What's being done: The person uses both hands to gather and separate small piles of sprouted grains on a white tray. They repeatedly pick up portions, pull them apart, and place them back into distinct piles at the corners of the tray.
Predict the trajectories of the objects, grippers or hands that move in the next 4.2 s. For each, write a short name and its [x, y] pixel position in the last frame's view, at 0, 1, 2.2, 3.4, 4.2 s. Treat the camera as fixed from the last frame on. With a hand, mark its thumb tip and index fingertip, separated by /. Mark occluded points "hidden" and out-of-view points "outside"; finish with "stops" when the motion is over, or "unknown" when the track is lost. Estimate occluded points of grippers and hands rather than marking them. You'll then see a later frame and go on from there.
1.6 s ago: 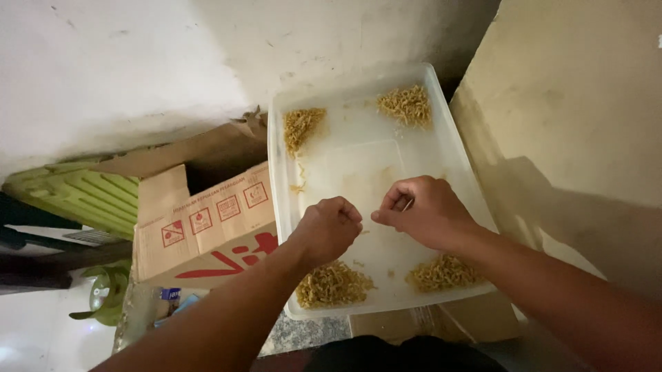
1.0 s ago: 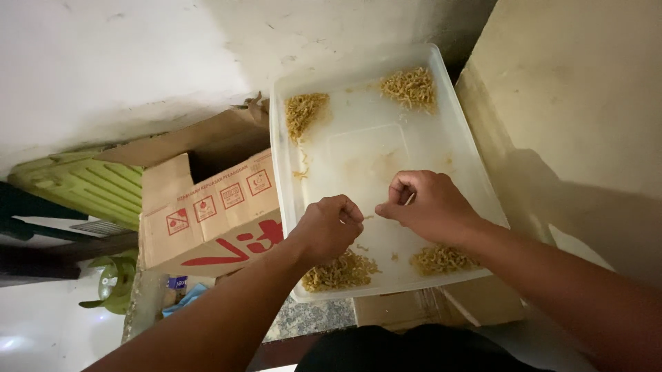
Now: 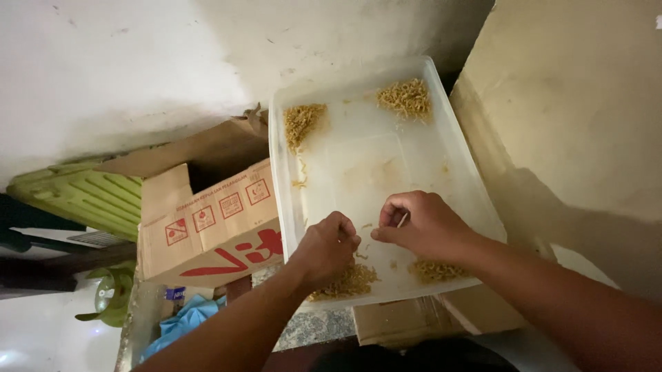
left hand: [357, 237]/[349, 237] [362, 229]/[357, 226] [365, 264]/[371, 247] [343, 250]/[354, 237] [357, 211]/[361, 199]
right hand: [375, 236]/[387, 231] [379, 238]/[378, 230] [375, 240]/[371, 225] [397, 194]/[395, 192] [373, 204]/[378, 209]

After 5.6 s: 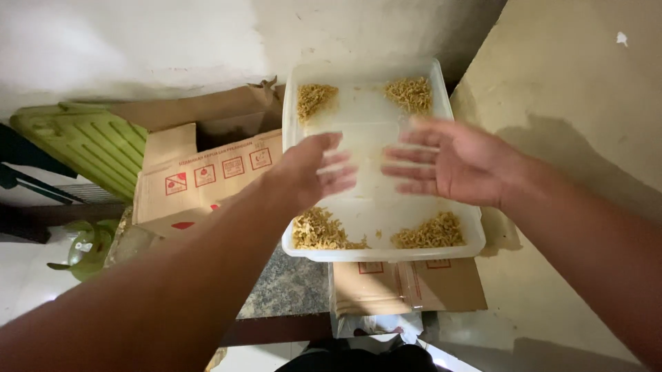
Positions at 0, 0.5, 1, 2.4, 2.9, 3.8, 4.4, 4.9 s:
left hand: [335, 137]/[339, 141] [317, 131]/[335, 144] [357, 177]/[351, 182] [376, 178]/[366, 177] [363, 250]/[363, 235] [387, 199]/[384, 207] [363, 192]/[364, 187] [363, 183]/[362, 178]
right hand: [417, 118]/[396, 138] [444, 122]/[427, 133] [440, 155]/[437, 167] [421, 162]/[427, 163] [402, 240]/[398, 230] [401, 229]/[391, 230] [392, 172]/[391, 168] [399, 167]/[397, 169]

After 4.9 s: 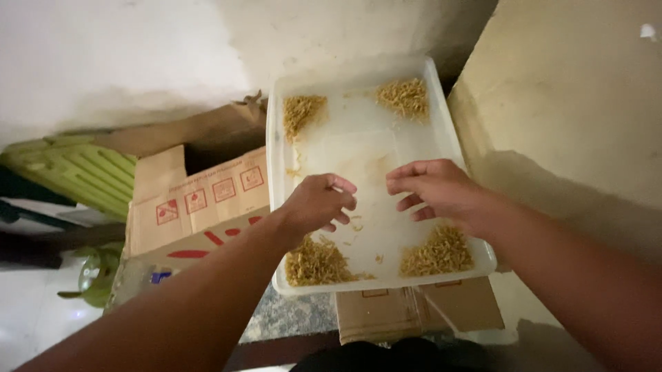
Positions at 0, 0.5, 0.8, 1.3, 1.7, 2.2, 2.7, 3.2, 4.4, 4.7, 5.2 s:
pile of yellow sprouted grains: [317, 265] [317, 265] [317, 265] [317, 265] [317, 265] [321, 273] [317, 270] [313, 268] [320, 273] [317, 276] [324, 277]
pile of yellow sprouted grains: [439, 254] [439, 254] [439, 254] [439, 254] [439, 254] [428, 264] [426, 264] [433, 260] [430, 258] stops
left hand: [353, 202]/[353, 195] [351, 218]/[351, 223] [358, 222]/[355, 228] [347, 209]/[346, 208] [340, 242]/[346, 220] [342, 273]/[350, 268] [325, 267]/[345, 252] [313, 279]/[325, 247] [339, 242]/[340, 240] [342, 234]/[341, 239] [345, 234]/[342, 236]
right hand: [391, 184]/[389, 183] [394, 183]/[391, 183] [391, 180]/[392, 184] [385, 185]/[385, 183] [387, 218]/[386, 201] [402, 261]/[393, 256] [392, 246]/[394, 237] [417, 263]/[428, 238] [407, 237]/[405, 229] [401, 233]/[401, 220] [398, 229]/[398, 216]

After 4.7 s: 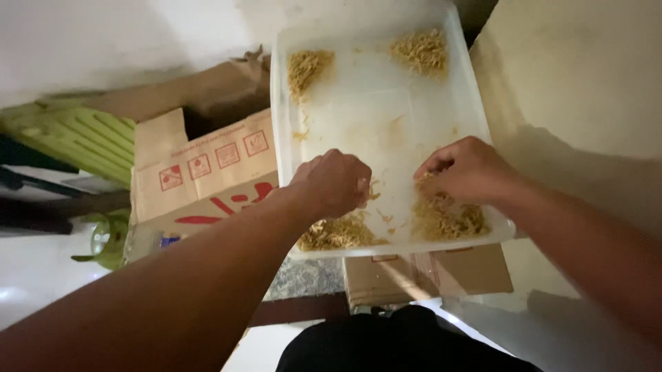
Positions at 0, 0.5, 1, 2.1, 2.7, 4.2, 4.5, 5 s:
pile of yellow sprouted grains: [336, 231] [343, 233] [340, 235] [351, 228] [360, 238] [360, 238] [360, 238] [368, 235]
pile of yellow sprouted grains: [448, 215] [451, 212] [450, 211] [453, 208] [462, 217] [459, 213] [445, 217] [432, 221]
left hand: [360, 192]/[359, 198] [363, 193]/[359, 194] [363, 181]/[359, 182] [378, 179]/[368, 176] [380, 194]/[358, 181] [377, 211]/[382, 197] [375, 213]/[375, 196] [373, 222]/[373, 203]
right hand: [422, 192]/[422, 179] [419, 187]/[419, 174] [417, 180]/[417, 171] [421, 165]/[419, 155] [420, 181]/[414, 170] [419, 180]/[411, 170] [416, 191]/[406, 180] [431, 189]/[421, 189]

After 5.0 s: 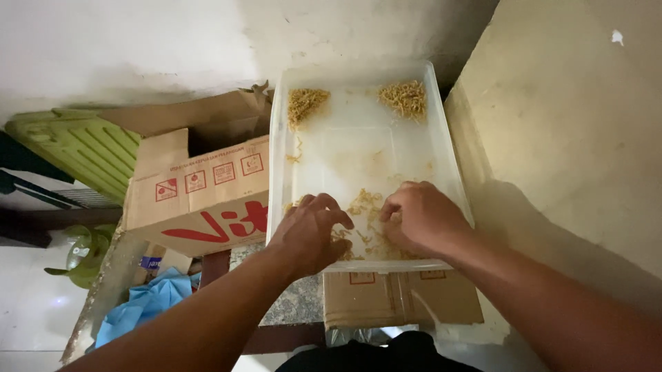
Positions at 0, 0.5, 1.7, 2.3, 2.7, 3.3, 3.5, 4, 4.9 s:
pile of yellow sprouted grains: [339, 248] hidden [344, 261] hidden hidden hidden [331, 256] stops
pile of yellow sprouted grains: [398, 248] [375, 243] [385, 253] hidden hidden hidden [411, 257] [406, 245] [402, 249]
left hand: [346, 246]/[347, 229] [339, 252]/[341, 251] [331, 249]/[355, 252] [334, 264]/[335, 264] [337, 257]/[354, 266] [340, 251]/[354, 261] [361, 263]/[353, 239] [345, 261]/[347, 224] [324, 259]/[331, 226]
right hand: [399, 220]/[391, 219] [376, 252]/[390, 246] [401, 258]/[393, 256] [399, 261]/[389, 263] [398, 261]/[379, 260] [396, 249]/[390, 247] [391, 258]/[391, 227] [413, 250]/[399, 238] [420, 259]/[408, 236]

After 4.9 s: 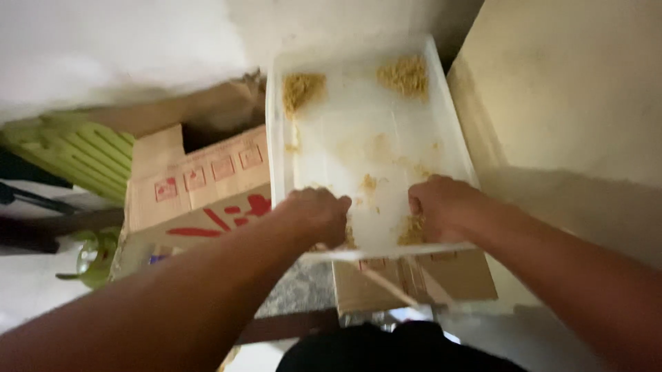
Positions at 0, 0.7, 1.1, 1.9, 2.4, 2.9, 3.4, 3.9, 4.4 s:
pile of yellow sprouted grains: [339, 238] [329, 247] [324, 246] [331, 240] [338, 238] [341, 238] [350, 238] [361, 239] [364, 239]
pile of yellow sprouted grains: [416, 230] [426, 234] [425, 234] [419, 231] [422, 231] [419, 230] [427, 229] [416, 239] [400, 237]
left hand: [334, 247]/[340, 213] [325, 235]/[339, 229] [332, 246]/[337, 231] [321, 226]/[330, 227] [335, 227]/[336, 224] [331, 224]/[332, 225] [335, 225]/[346, 222] [368, 238]/[370, 220] [365, 250]/[370, 251]
right hand: [435, 239]/[421, 216] [442, 216]/[425, 211] [440, 238]/[436, 223] [444, 226]/[430, 221] [437, 217]/[429, 217] [435, 220]/[426, 217] [445, 211]/[426, 196] [401, 226]/[407, 197] [400, 242]/[393, 236]

